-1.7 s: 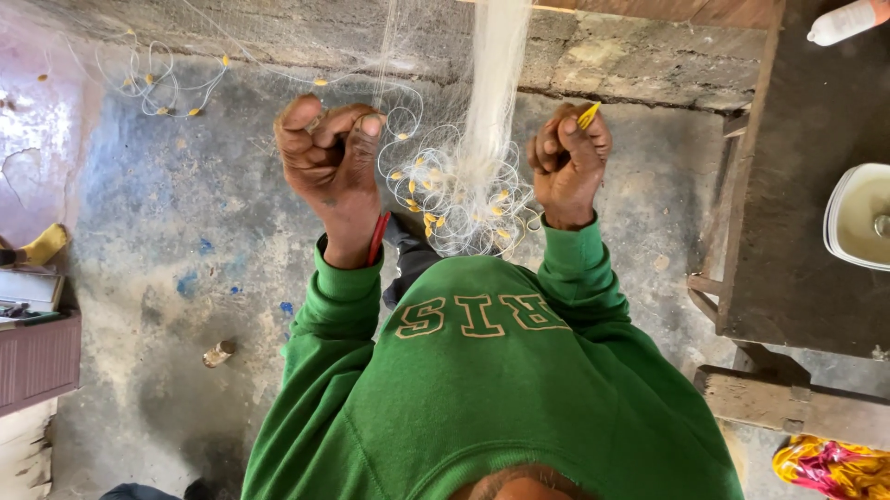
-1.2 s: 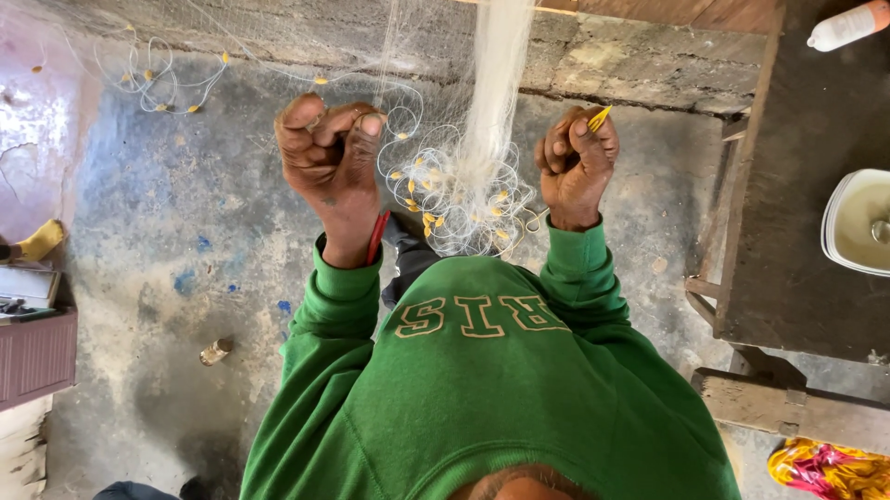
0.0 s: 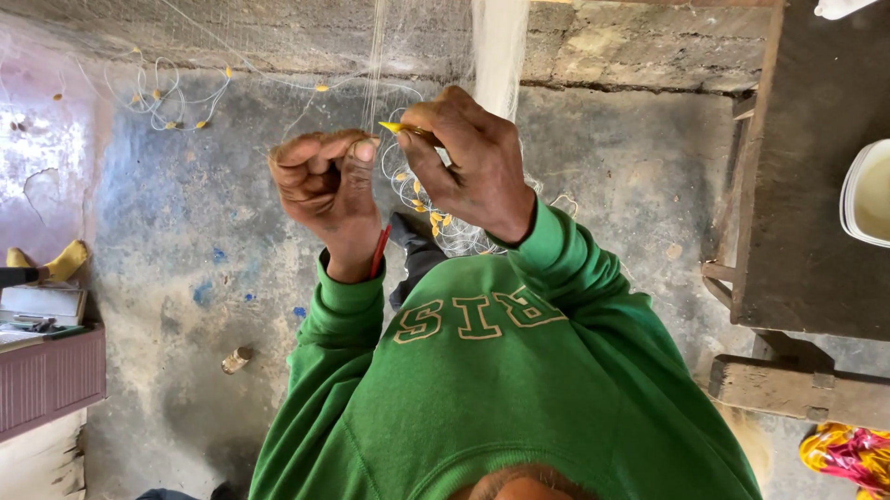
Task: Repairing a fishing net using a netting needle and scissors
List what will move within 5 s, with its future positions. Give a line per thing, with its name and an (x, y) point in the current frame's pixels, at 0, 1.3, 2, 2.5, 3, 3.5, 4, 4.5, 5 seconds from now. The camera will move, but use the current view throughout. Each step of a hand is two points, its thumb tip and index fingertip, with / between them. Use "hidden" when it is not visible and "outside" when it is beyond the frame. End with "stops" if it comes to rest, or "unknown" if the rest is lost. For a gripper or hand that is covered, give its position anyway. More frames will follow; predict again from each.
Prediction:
yellow netting needle: (398, 129) (475, 193) (393, 197) (416, 370) (397, 159) (388, 155) (439, 160) (379, 148) (391, 231)
white nylon fishing net: (374, 83) (353, 78) (390, 73) (368, 79) (384, 84) (386, 83) (379, 76) (348, 80) (358, 82)
left hand: (365, 147)/(318, 150) (339, 135)/(300, 131) (372, 140)/(334, 132) (352, 144)/(312, 139) (381, 154)/(337, 160) (383, 159)/(350, 166) (366, 141)/(330, 145) (331, 145)/(307, 141) (342, 145)/(311, 144)
right hand: (402, 133)/(405, 125) (472, 169)/(470, 165) (395, 178)/(378, 162) (417, 363)/(399, 375) (411, 167)/(401, 153) (413, 150)/(396, 149) (425, 161)/(435, 149) (398, 141)/(395, 144) (392, 222)/(373, 210)

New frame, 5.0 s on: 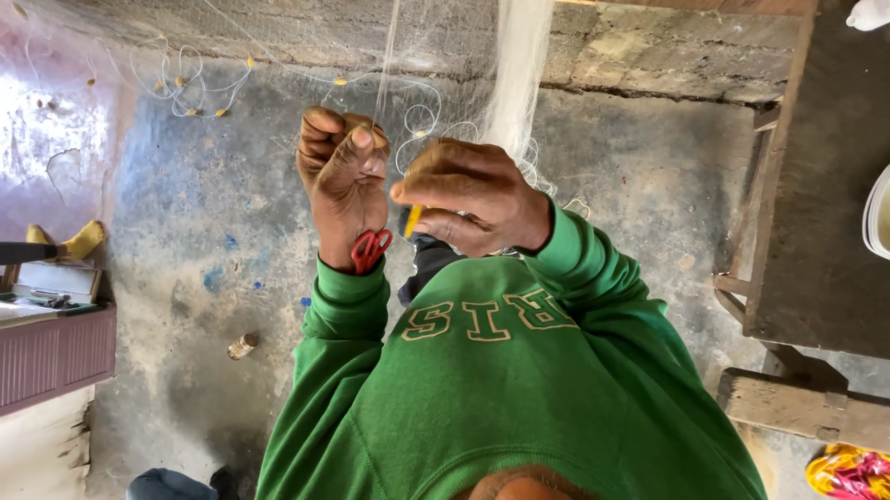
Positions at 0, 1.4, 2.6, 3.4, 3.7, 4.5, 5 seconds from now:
yellow netting needle: (413, 219) (470, 184) (647, 275) (400, 249) (347, 279) (291, 258) (364, 211)
white nylon fishing net: (385, 72) (411, 71) (408, 77) (343, 95) (377, 76) (275, 74) (223, 79)
left hand: (366, 134)/(335, 131) (331, 165)/(373, 165) (378, 143)/(371, 148) (257, 185)/(256, 144) (314, 151)/(324, 129) (261, 144)/(260, 133) (180, 133)/(189, 148)
right hand: (414, 211)/(396, 198) (473, 200)/(444, 196) (620, 279)/(611, 286) (400, 249)/(404, 255) (351, 277)/(356, 281) (290, 255)/(287, 255) (359, 220)/(358, 216)

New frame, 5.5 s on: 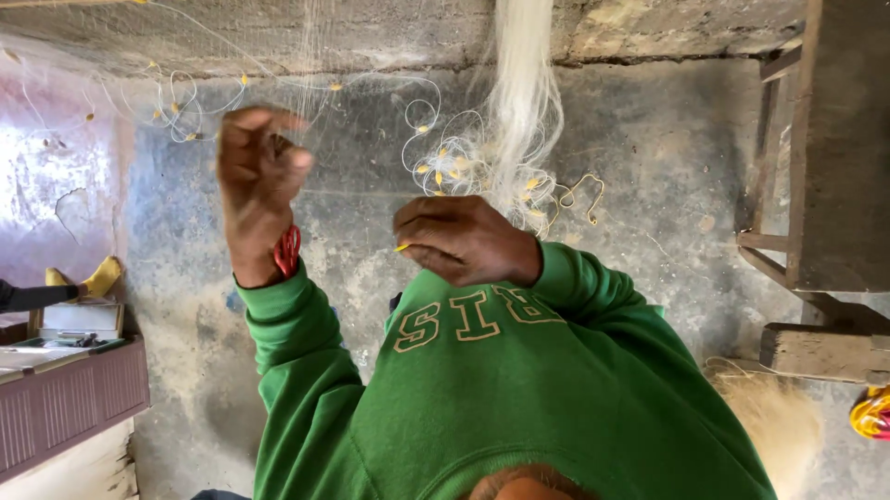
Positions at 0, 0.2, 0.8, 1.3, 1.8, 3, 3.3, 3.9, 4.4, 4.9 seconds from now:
yellow netting needle: (403, 247) (384, 257) (378, 240) (397, 252) (584, 331) hidden hidden (710, 253) (405, 387) (416, 318)
white nylon fishing net: (314, 72) (300, 79) (283, 96) (274, 123) (278, 135) (299, 139) (299, 137) (309, 111) (325, 90) (338, 96)
left hand: (297, 147)/(274, 111) (301, 158)/(274, 118) (253, 164)/(236, 141) (267, 228)/(226, 183) (268, 244)/(226, 201) (288, 279)/(244, 230) (287, 275)/(250, 225) (307, 201)/(303, 210) (340, 178)/(310, 196) (250, 152)/(329, 186)
right hand: (405, 244)/(397, 247) (386, 254)/(384, 257) (377, 243)/(375, 232) (399, 253)/(392, 244) (537, 297)/(556, 301) (366, 180)/(409, 176) (364, 204)/(407, 190) (556, 256)/(564, 242) (414, 358)/(399, 357) (412, 221)/(393, 224)

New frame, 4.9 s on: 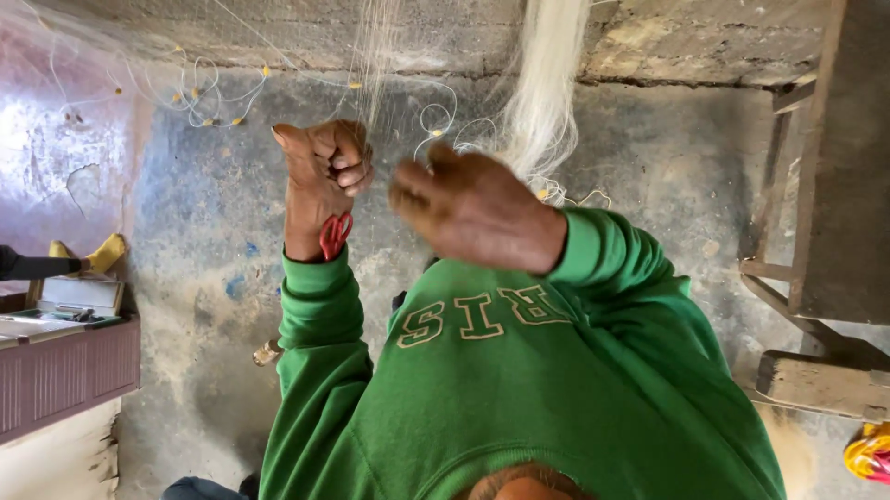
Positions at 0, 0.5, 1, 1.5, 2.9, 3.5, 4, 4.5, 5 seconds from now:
yellow netting needle: (442, 275) (458, 208) (475, 142) (459, 85) (383, 123) (392, 160) (677, 240) (397, 183) (430, 197)
white nylon fishing net: (373, 72) (408, 52) (386, 69) (343, 82) (398, 64) (427, 52) (389, 72) (372, 73) (322, 69)
left hand: (283, 119)/(354, 162) (314, 130)/(377, 175) (376, 140)/(351, 173) (341, 164)/(305, 182) (362, 148)/(376, 171) (376, 116)/(385, 151) (355, 133)/(338, 133) (349, 152)/(346, 129) (292, 134)/(289, 118)
right hand: (433, 201)/(415, 203) (402, 108)/(362, 85) (460, 155)/(453, 147) (439, 79)/(474, 71) (393, 126)/(398, 120) (395, 153)/(384, 144) (688, 265)/(690, 260) (397, 183)/(409, 181) (432, 192)/(440, 193)

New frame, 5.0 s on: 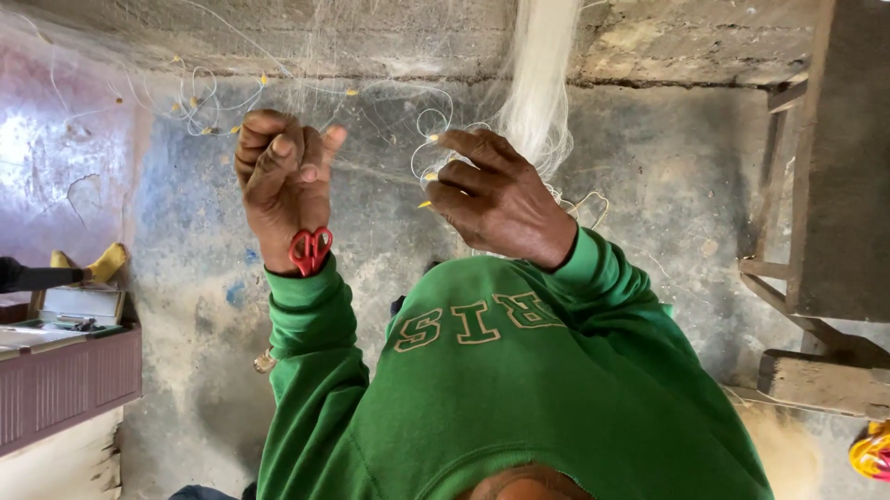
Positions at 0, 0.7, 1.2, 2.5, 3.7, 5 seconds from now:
yellow netting needle: (427, 204) (406, 204) (424, 238) (416, 239) (413, 273) (410, 145)
white nylon fishing net: (317, 81) (327, 87) (364, 70) (314, 60) (330, 68) (343, 83)
left hand: (288, 145)/(285, 129) (295, 193)/(292, 154) (328, 129)/(321, 122) (274, 158)/(276, 119) (280, 195)/(277, 140) (285, 231)/(282, 180)
right hand: (429, 199)/(436, 200) (416, 194)/(421, 196) (432, 225)/(435, 230) (427, 230)/(424, 231) (434, 263)/(414, 261) (408, 163)/(416, 121)

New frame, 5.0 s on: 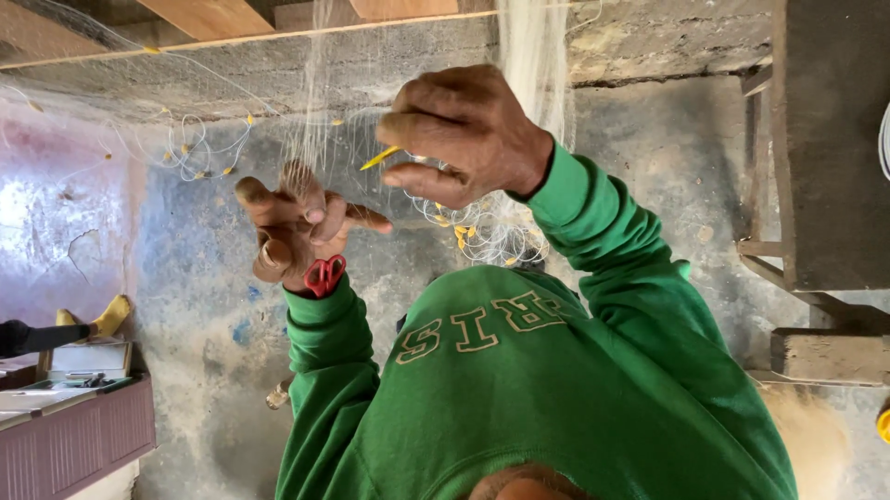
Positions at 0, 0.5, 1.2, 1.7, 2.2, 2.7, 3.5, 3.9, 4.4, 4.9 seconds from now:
yellow netting needle: (381, 157) (486, 320) (348, 296) (377, 163) (386, 181) (604, 278) (387, 338) (401, 298) (420, 242) (443, 176)
white nylon fishing net: (314, 108) (329, 103) (321, 101) (330, 103) (350, 106) (336, 108) (366, 98) (369, 89) (378, 84) (357, 90)
left hand: (274, 252)/(266, 204) (318, 238)/(304, 213) (342, 226)/(309, 185) (381, 231)/(321, 185) (325, 197)/(328, 189) (345, 182)/(329, 190) (351, 188)/(368, 185) (345, 164)/(372, 172) (335, 163)/(373, 192) (343, 141)/(356, 176)
right hand: (381, 174)/(384, 134) (450, 300)/(452, 295) (369, 285)/(355, 289) (389, 166)/(387, 166) (380, 183)/(386, 177) (542, 267)/(534, 261) (373, 325)/(375, 341) (402, 155)/(363, 142) (389, 146)/(352, 131) (437, 178)/(448, 179)

